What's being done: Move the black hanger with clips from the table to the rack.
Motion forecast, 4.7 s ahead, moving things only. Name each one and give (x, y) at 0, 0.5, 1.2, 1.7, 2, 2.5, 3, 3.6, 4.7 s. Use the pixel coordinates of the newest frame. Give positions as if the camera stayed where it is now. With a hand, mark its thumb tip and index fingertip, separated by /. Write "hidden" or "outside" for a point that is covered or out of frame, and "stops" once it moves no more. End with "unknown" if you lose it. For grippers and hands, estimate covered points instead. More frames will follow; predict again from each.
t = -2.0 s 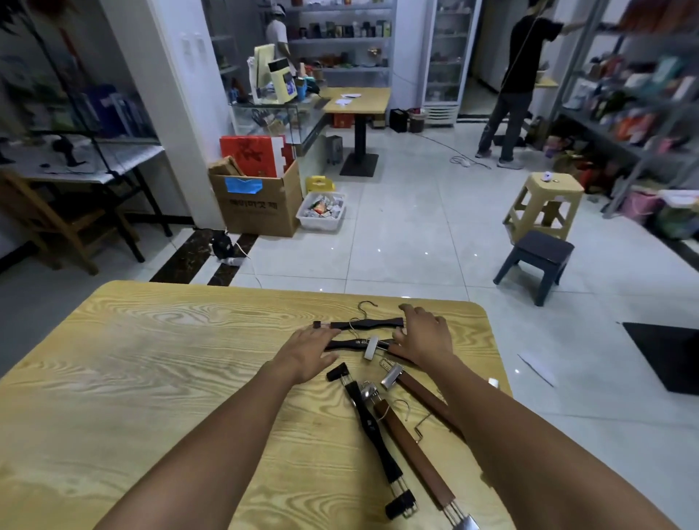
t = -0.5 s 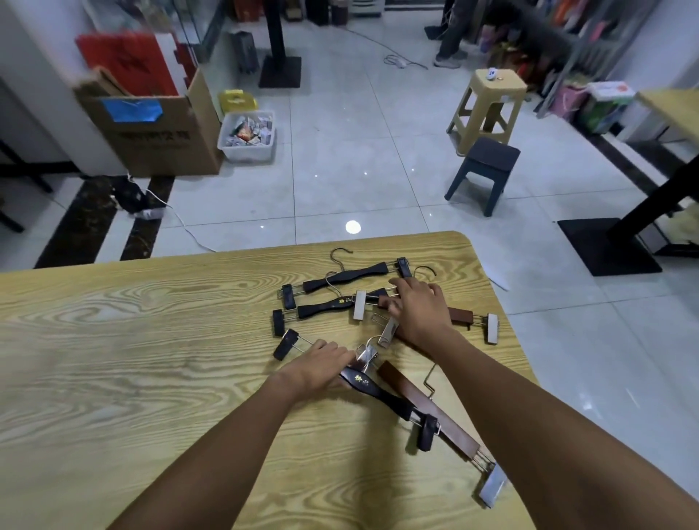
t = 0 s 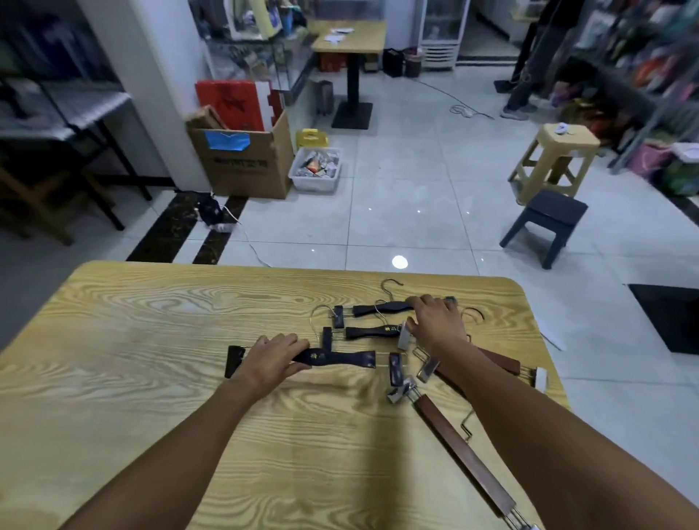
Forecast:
black hanger with clips: (316, 357) (265, 316) (317, 286) (312, 282) (308, 273) (281, 253) (277, 289) (219, 341) (249, 422)
black hanger with clips: (393, 307) (390, 305) (392, 309) (399, 300) (412, 287) (434, 270) (414, 289) (368, 328) (355, 318)
black hanger with clips: (386, 331) (386, 331) (386, 331) (386, 331) (386, 331) (382, 321) (360, 347) (308, 361) (309, 368)
left hand: (310, 360)/(307, 345) (261, 323)/(258, 310) (312, 294)/(308, 285) (307, 289)/(302, 280) (304, 280)/(297, 269) (280, 256)/(271, 246) (271, 289)/(258, 272) (218, 339)/(204, 318) (248, 422)/(240, 401)
right hand: (408, 317)/(409, 299) (393, 316)/(393, 300) (410, 306)/(404, 294) (403, 301)/(408, 288) (409, 287)/(420, 275) (432, 270)/(446, 262) (412, 296)/(428, 279) (378, 360)/(393, 338) (345, 323)/(367, 314)

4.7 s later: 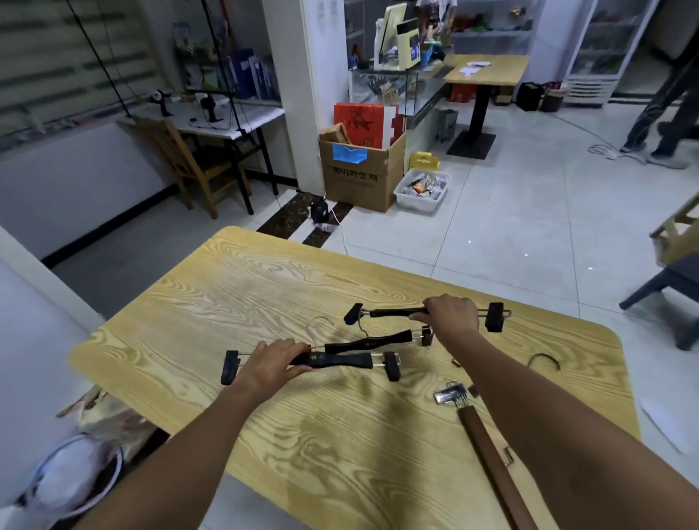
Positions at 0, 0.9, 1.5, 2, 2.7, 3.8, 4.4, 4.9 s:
black hanger with clips: (312, 360) (358, 381) (361, 351) (361, 351) (361, 355) (189, 306) hidden hidden
black hanger with clips: (421, 313) (414, 309) (412, 309) (417, 311) (418, 294) (313, 200) outside hidden
black hanger with clips: (369, 343) (363, 337) (358, 336) (363, 337) (350, 330) (350, 330) hidden hidden
left hand: (311, 362)/(309, 346) (357, 384)/(349, 375) (354, 328)/(343, 329) (357, 322)/(356, 326) (367, 353)/(353, 347) (198, 306)/(181, 296) unknown
right hand: (409, 310)/(432, 310) (400, 307)/(421, 308) (402, 311)/(422, 307) (404, 311)/(425, 311) (409, 293)/(428, 292) (287, 209)/(330, 197) outside unknown

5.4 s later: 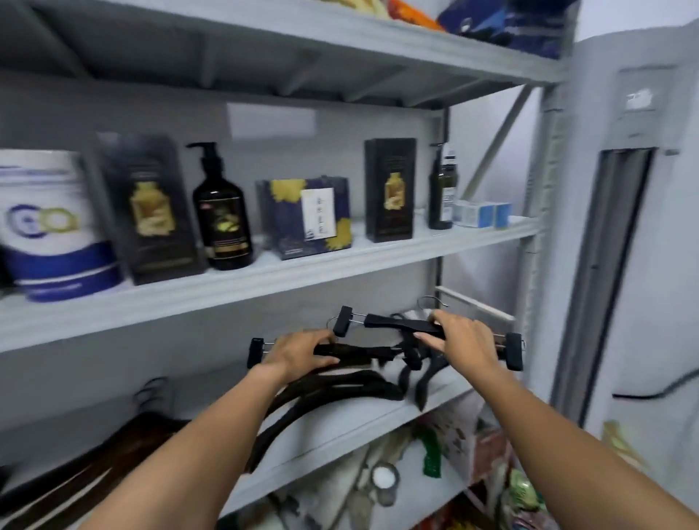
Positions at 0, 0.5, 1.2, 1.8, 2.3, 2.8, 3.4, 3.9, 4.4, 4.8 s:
black hanger with clips: (331, 352) (129, 467) outside outside outside outside outside outside stops
black hanger with clips: (427, 327) (265, 379) (11, 469) outside outside outside outside outside outside outside
left hand: (339, 357)/(337, 343) (146, 473)/(143, 452) outside outside outside outside outside outside outside outside
right hand: (414, 332)/(432, 322) (250, 388)/(271, 363) outside/(30, 440) outside outside outside outside outside outside outside

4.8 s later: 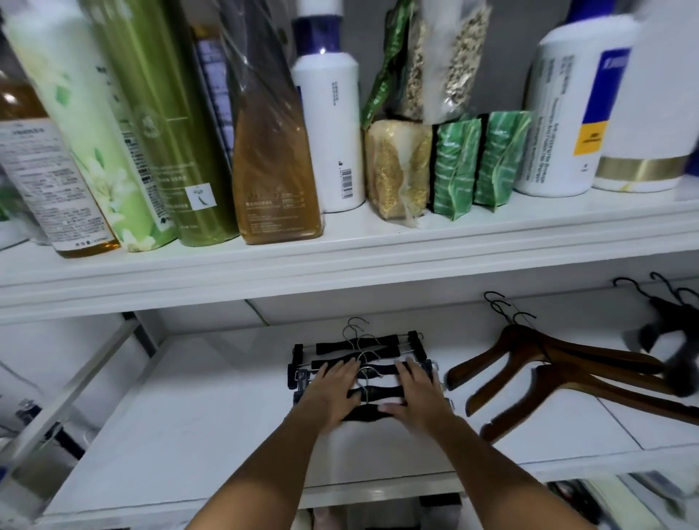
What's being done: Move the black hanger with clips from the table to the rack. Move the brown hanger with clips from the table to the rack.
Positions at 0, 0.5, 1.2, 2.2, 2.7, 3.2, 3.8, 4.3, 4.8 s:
left hand: (361, 388)/(358, 355) (584, 327)/(586, 308) unknown
right hand: (377, 402)/(396, 355) (608, 335)/(631, 301) unknown

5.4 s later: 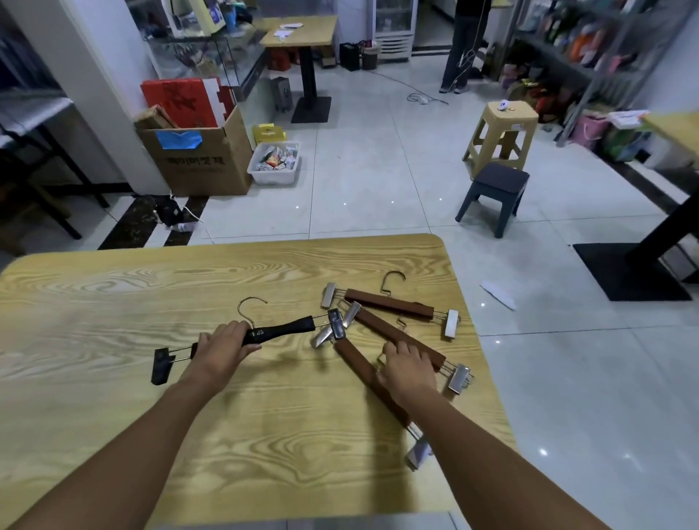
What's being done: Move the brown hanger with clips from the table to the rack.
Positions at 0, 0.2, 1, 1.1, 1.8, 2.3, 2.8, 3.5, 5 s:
black hanger with clips: (256, 335) (262, 357) (208, 385) (187, 389) outside hidden hidden hidden hidden
brown wooden hanger with clips: (372, 378) (375, 384) (354, 372) (364, 355) (236, 263) outside hidden hidden hidden
left hand: (259, 338)/(250, 331) (266, 361)/(256, 353) (215, 387)/(201, 388) (195, 392)/(177, 397) outside unknown
right hand: (377, 368)/(386, 346) (382, 401)/(392, 378) (370, 392)/(374, 376) (374, 378)/(382, 361) (237, 318)/(257, 294) unknown

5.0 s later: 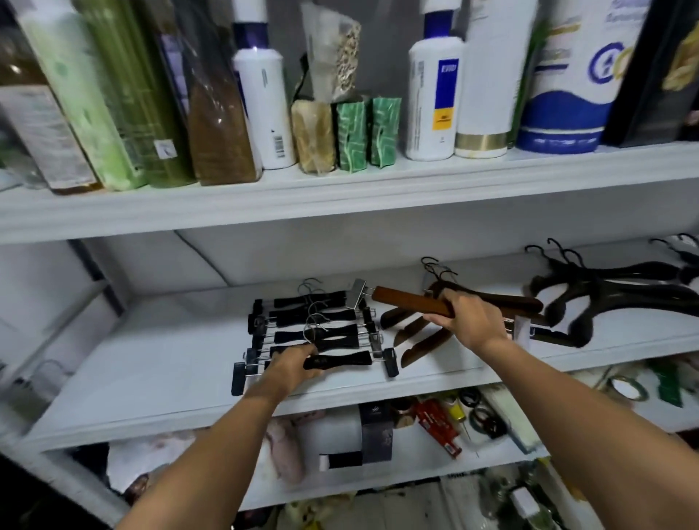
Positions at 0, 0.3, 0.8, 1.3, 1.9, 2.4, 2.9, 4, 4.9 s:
brown wooden hanger with clips: (439, 307) (409, 305) (380, 310) (373, 316) (249, 320) (151, 329) (140, 326) (114, 342) hidden
left hand: (323, 372)/(317, 355) (320, 367)/(316, 356) (327, 372)/(321, 362) (281, 340)/(276, 332) (162, 323)/(160, 308) (106, 331)/(113, 311) (121, 328)/(126, 302) (248, 296)/(253, 263) outside
right hand: (424, 309)/(441, 300) (404, 312)/(419, 302) (379, 317)/(396, 307) (372, 320)/(391, 313) (260, 327)/(276, 310) (171, 340)/(190, 326) (166, 340)/(184, 326) (284, 293)/(306, 267) unknown

